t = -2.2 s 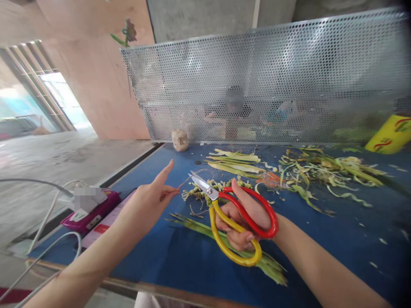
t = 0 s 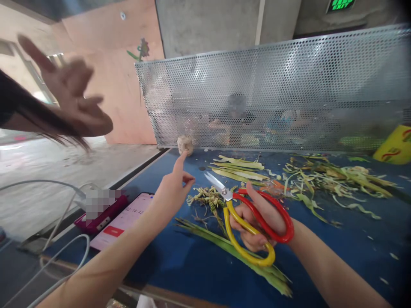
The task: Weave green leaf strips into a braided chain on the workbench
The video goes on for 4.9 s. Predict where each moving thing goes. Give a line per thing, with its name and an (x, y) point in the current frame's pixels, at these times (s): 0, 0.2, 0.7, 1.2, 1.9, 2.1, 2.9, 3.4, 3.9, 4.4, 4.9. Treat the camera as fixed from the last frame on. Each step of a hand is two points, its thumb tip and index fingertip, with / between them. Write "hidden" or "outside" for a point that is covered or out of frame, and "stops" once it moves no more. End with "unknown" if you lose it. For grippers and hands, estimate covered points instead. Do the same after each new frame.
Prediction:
scissors with red and yellow handles: (243, 210) (245, 219) (241, 219) (241, 219) (241, 214) (240, 216) (236, 223) (241, 210) stops
left hand: (192, 181)/(186, 153) (186, 177)/(179, 150) (191, 178)/(182, 152) (197, 181)/(188, 155) (195, 187)/(187, 159) (191, 187)/(185, 159) (182, 197)/(182, 170) (196, 211)/(204, 184) (196, 217)/(208, 181) (198, 215)/(210, 182) (191, 212)/(206, 190)
right hand: (247, 183)/(242, 231) (243, 188)/(240, 242) (238, 190)/(233, 242) (236, 190)/(233, 240) (239, 189)/(238, 233) (236, 191)/(237, 236) (224, 201)/(235, 238) (239, 185)/(240, 226) (237, 187)/(241, 223) stops

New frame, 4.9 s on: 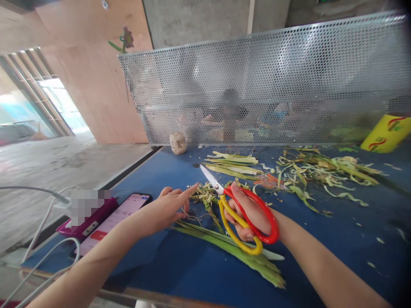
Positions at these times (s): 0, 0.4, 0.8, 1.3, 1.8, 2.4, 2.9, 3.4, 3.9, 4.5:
scissors with red and yellow handles: (236, 205) (235, 204) (238, 202) (243, 194) (294, 207) (355, 223) (356, 234) stops
thin purple string pieces: (194, 215) (193, 215) (193, 215) (165, 187) (173, 187) (173, 187) (173, 187) (169, 185) (169, 188) (162, 182)
left hand: (183, 210)/(199, 187) (186, 215)/(201, 182) (187, 216)/(208, 188) (174, 181)/(176, 153) (175, 169)/(173, 162) (242, 274)/(261, 225) (194, 212)/(215, 194) (151, 190)/(161, 187) (147, 194)/(156, 189) (148, 192)/(156, 188)
right hand: (228, 184)/(235, 222) (229, 181)/(236, 219) (232, 178)/(238, 215) (244, 169)/(240, 208) unknown

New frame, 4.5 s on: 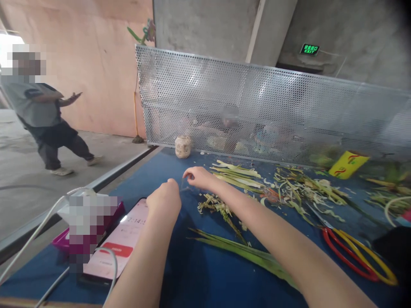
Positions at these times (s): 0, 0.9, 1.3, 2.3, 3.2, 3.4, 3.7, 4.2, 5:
bundle of long green leaves: (243, 252) (243, 252) (243, 252) (259, 261) (227, 228) (275, 253) (263, 242) (262, 242) (270, 242)
thin purple string pieces: (184, 187) (193, 189) (196, 190) (206, 194) stops
left hand: (170, 197)/(174, 193) (179, 196)/(181, 186) (207, 219)/(212, 201) (206, 237)/(219, 218) (223, 228)/(230, 213) (223, 221)/(229, 205) (224, 219)/(229, 197) (220, 217)/(223, 180) (229, 222)/(245, 194)
right hand: (190, 181)/(183, 182) (193, 178)/(195, 179) (221, 187)/(223, 188) (223, 252)/(225, 237) (232, 240)/(239, 242) (233, 236)/(236, 232) (226, 205)/(223, 216) (224, 223)/(218, 221) (233, 217)/(231, 219)

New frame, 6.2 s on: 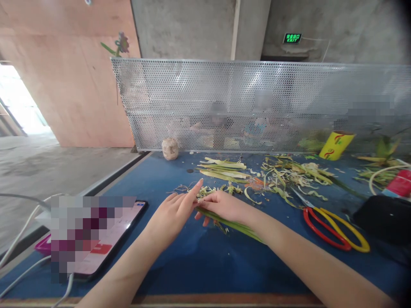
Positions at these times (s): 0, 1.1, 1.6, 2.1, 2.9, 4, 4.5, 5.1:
bundle of long green leaves: (235, 226) (215, 213) (215, 216) (215, 217) (218, 216) (227, 225) stops
left hand: (194, 205)/(201, 182) (194, 201)/(191, 174) (195, 200)/(189, 173) (196, 202)/(186, 171) (196, 205)/(194, 176) (195, 208)/(188, 174) (195, 209)/(185, 174) (197, 206)/(191, 175)
right hand: (194, 203)/(193, 215) (198, 201)/(198, 197) (196, 202)/(196, 203) (196, 206)/(194, 206) (200, 201)/(199, 203) (199, 203)/(200, 206) stops

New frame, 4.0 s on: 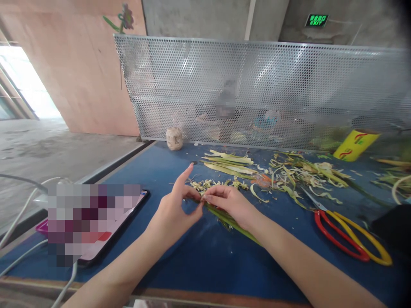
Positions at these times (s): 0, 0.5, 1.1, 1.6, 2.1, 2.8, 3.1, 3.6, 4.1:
bundle of long green leaves: (232, 223) (237, 225) (235, 224) (236, 224) (239, 224) (242, 227) (240, 226) (220, 208) (219, 212)
right hand: (203, 197)/(204, 200) (204, 203)/(203, 204) (204, 199)/(203, 201) (203, 201)/(204, 202) (206, 196)/(208, 198) (205, 206)/(209, 203) (207, 205)/(203, 196) (211, 202)/(197, 199) (213, 202)/(202, 195)

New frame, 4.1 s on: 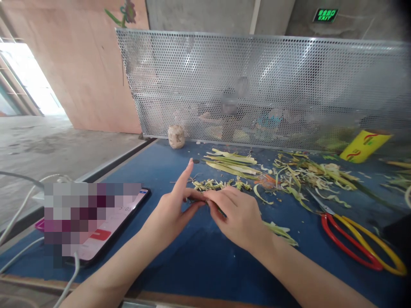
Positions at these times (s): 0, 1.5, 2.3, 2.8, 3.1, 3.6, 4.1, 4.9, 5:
bundle of long green leaves: (222, 214) (267, 228) (270, 228) (227, 216) (222, 216) (231, 215) (224, 214) (225, 217) (226, 217)
left hand: (199, 202)/(191, 162) (199, 208)/(185, 163) (196, 211)/(181, 166) (201, 209)/(194, 167) (200, 210)/(195, 169) (205, 210)/(197, 172) (207, 213)/(193, 175) (203, 208)/(198, 180) (202, 206)/(198, 180)
right hand: (216, 203)/(204, 196) (213, 207)/(206, 210) (217, 213)/(213, 225) (215, 211)/(210, 208) (211, 215)/(214, 217) (209, 212)/(211, 213) (210, 215)/(210, 220) (213, 217)/(212, 222) (214, 216)/(210, 221)

